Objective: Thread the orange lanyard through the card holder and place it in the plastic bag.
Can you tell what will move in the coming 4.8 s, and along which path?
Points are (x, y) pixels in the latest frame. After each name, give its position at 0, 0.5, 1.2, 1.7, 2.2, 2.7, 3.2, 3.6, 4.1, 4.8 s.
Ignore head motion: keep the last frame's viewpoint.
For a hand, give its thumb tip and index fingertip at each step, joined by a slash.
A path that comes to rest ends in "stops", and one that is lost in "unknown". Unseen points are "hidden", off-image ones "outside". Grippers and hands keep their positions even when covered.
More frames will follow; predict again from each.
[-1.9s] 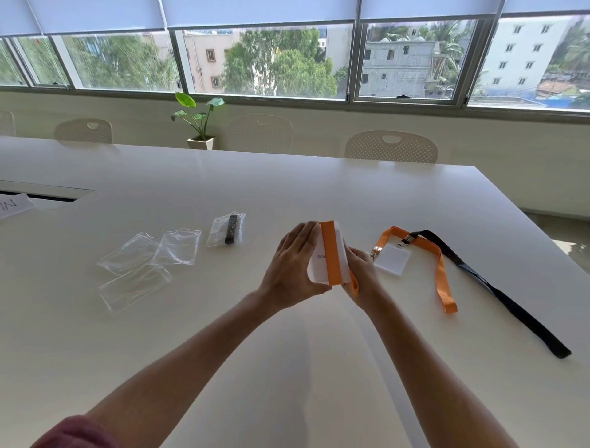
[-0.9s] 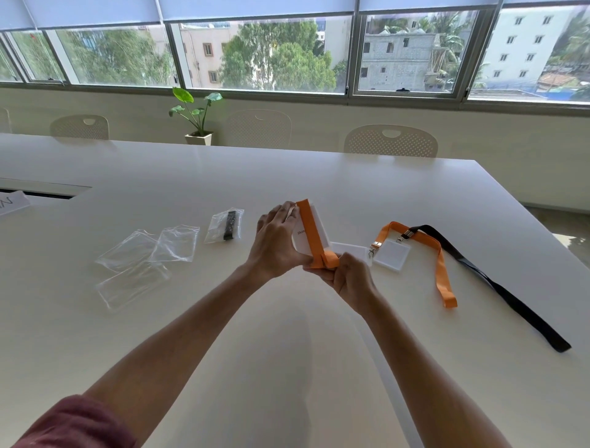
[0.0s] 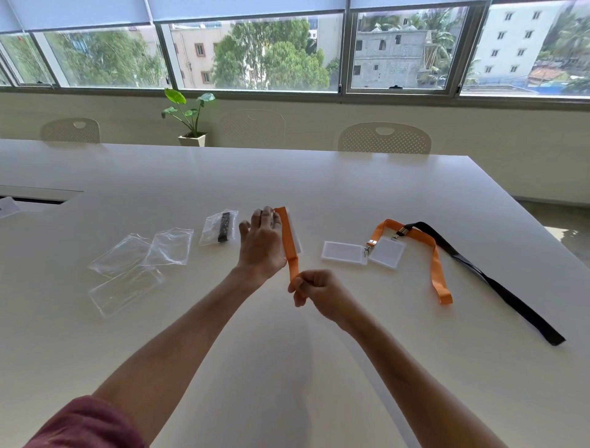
white card holder with orange lanyard: (286, 234) (295, 244) (307, 263) (308, 270) (306, 270) (307, 273) (308, 273) (303, 271) (289, 273) (244, 266)
left hand: (287, 259)/(272, 211) (293, 265)/(285, 226) (297, 294)/(296, 245) (298, 308)/(297, 253) (298, 312)/(295, 256) (293, 313)/(296, 256) (293, 312)/(298, 256) (292, 310)/(293, 255) (274, 306)/(282, 253) (237, 297)/(238, 240)
right hand: (297, 281)/(290, 295) (302, 264)/(293, 277) (316, 252)/(306, 260) (318, 259)/(310, 250) (310, 255)/(310, 246) (313, 252)/(314, 248) (319, 244)/(319, 246) (310, 241)/(306, 239) (293, 248)/(292, 251) (251, 240)/(243, 243)

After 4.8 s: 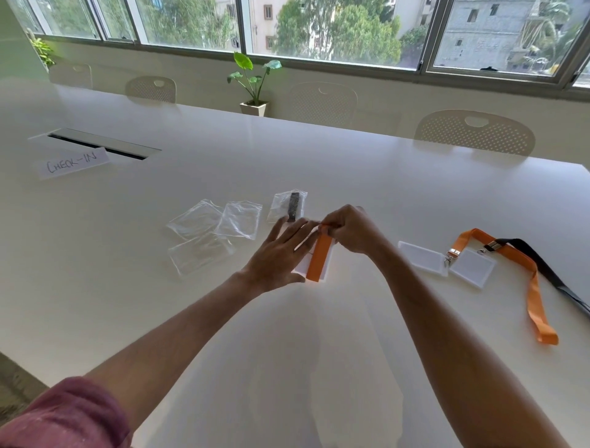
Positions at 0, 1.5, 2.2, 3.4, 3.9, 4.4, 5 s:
white card holder with orange lanyard: (317, 254) (324, 239) (315, 220) (316, 200) (309, 207) (297, 215) (292, 226)
clear plastic zip bag: (239, 220) (263, 233) (279, 221) (283, 214) (282, 216) (288, 214) (292, 220)
left hand: (303, 282)/(315, 226) (279, 250)/(260, 220) (292, 242)/(282, 204) (295, 236)/(283, 197) (296, 234)/(282, 197) (306, 232)/(292, 193) (300, 211)/(293, 187)
right hand: (329, 229)/(319, 230) (340, 219)/(333, 217) (329, 213)/(324, 212) (343, 193)/(339, 190) (334, 199)/(330, 197) (315, 208)/(311, 205) (314, 217)/(310, 213)

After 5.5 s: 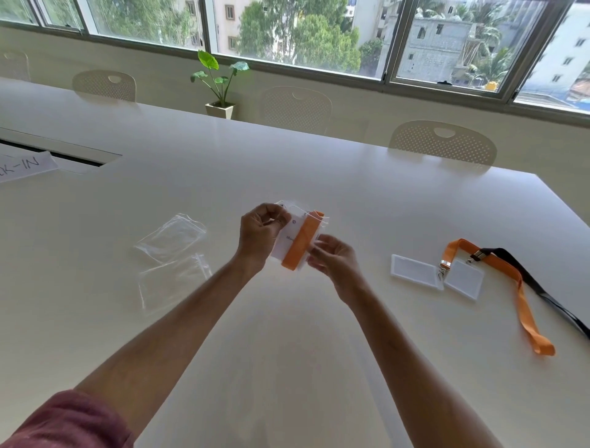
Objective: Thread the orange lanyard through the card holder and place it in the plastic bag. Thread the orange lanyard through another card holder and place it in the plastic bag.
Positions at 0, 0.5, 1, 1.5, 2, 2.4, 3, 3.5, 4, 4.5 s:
white card holder with orange lanyard: (298, 238) (319, 229) stops
white card holder with orange lanyard: (417, 272) (417, 272) (417, 272) (417, 272) (415, 269) (418, 281) (426, 312) (453, 306) (479, 319) (495, 307)
clear plastic zip bag: (298, 235) (319, 226) stops
left hand: (288, 218)/(287, 216) (285, 230)/(286, 223) (302, 264)/(301, 247) (304, 266)/(302, 251) (332, 278)/(331, 260) (374, 291)/(370, 267) (417, 324)/(410, 292) (452, 301)/(447, 303) (471, 324)/(455, 265) (457, 341)/(494, 254)
right hand: (308, 248)/(307, 242) (331, 240)/(324, 233) (329, 232)/(324, 238) (358, 237)/(362, 228) (404, 272)/(412, 262) (411, 292)/(413, 280) (449, 324)/(431, 298) (457, 299)/(460, 276) (481, 282)/(472, 283) (490, 261)/(482, 266)

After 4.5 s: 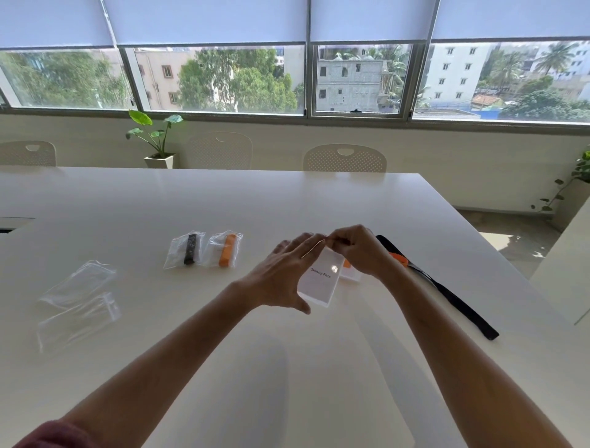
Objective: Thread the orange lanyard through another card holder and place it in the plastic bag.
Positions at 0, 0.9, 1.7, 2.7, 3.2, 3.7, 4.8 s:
white card holder with orange lanyard: (320, 274) (318, 240) (300, 208) (297, 244) (313, 265) (320, 257) (302, 235)
left hand: (312, 311)/(323, 236) (321, 274)/(305, 212) (305, 238)/(287, 183) (292, 271)/(295, 224) (304, 294)/(311, 243) (313, 289)/(315, 232) (307, 263)/(290, 209)
right hand: (328, 243)/(324, 248) (326, 252)/(319, 247) (313, 266)/(304, 267) (305, 223)/(294, 236) (328, 206)/(318, 210) (338, 219)/(323, 222) (317, 260)/(304, 255)

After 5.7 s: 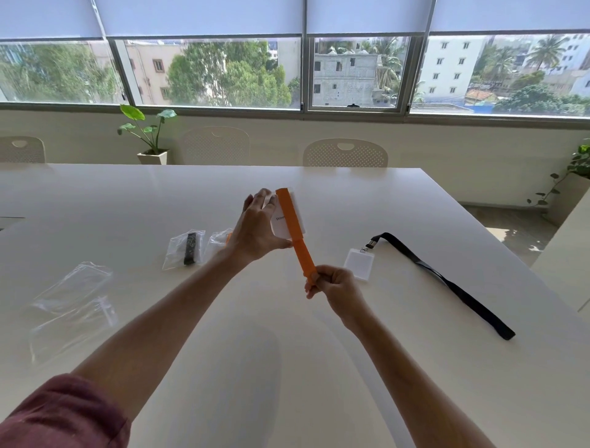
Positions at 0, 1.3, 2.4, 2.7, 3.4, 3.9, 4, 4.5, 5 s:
white card holder with orange lanyard: (287, 215) (305, 270) (268, 284) (252, 286) (226, 288) (225, 289) (225, 290) (229, 275) (239, 243)
clear plastic zip bag: (73, 330) (73, 330) (73, 330) (73, 330) (66, 333) (78, 330) (78, 329) (122, 310) (172, 289)
left hand: (294, 246)/(270, 197) (297, 305)/(296, 249) (228, 306)/(213, 254) (146, 319)/(127, 279) (113, 333)/(99, 295) (124, 332)/(101, 294) (123, 332)/(101, 295) (165, 310)/(143, 268) (210, 291)/(187, 249)
right hand: (314, 278)/(304, 281) (310, 258)/(306, 247) (282, 259)/(273, 260) (267, 261)/(258, 261) (239, 264)/(233, 266) (239, 267)/(233, 269) (241, 268)/(234, 269) (248, 256)/(243, 260) (264, 229)/(258, 229)

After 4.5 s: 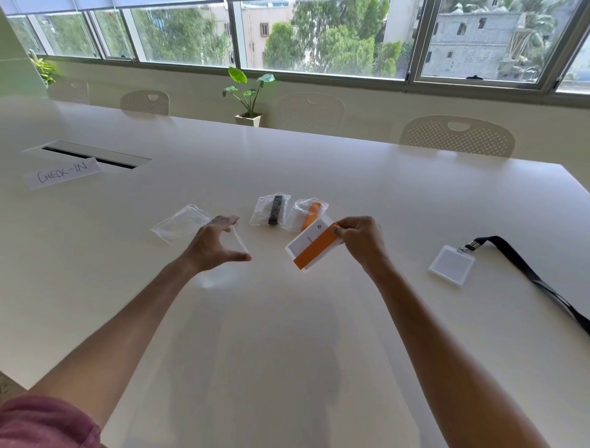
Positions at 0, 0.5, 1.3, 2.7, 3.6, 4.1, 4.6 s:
white card holder with orange lanyard: (313, 243) (330, 214) (337, 219) (327, 237) (320, 246) (322, 246) (334, 253)
clear plastic zip bag: (224, 252) (270, 244) (300, 248) (322, 239) (322, 245) (325, 244) (339, 250)
left hand: (251, 261)/(238, 219) (294, 254)/(279, 209) (321, 258)/(301, 212) (347, 254)/(328, 207) (322, 220)/(328, 221) (321, 222)/(330, 222) (337, 229)/(344, 228)
right hand: (335, 229)/(329, 231) (359, 205)/(353, 203) (368, 215)/(360, 209) (342, 238)/(338, 231) (336, 244)/(334, 236) (341, 238)/(339, 229) (344, 238)/(343, 237)

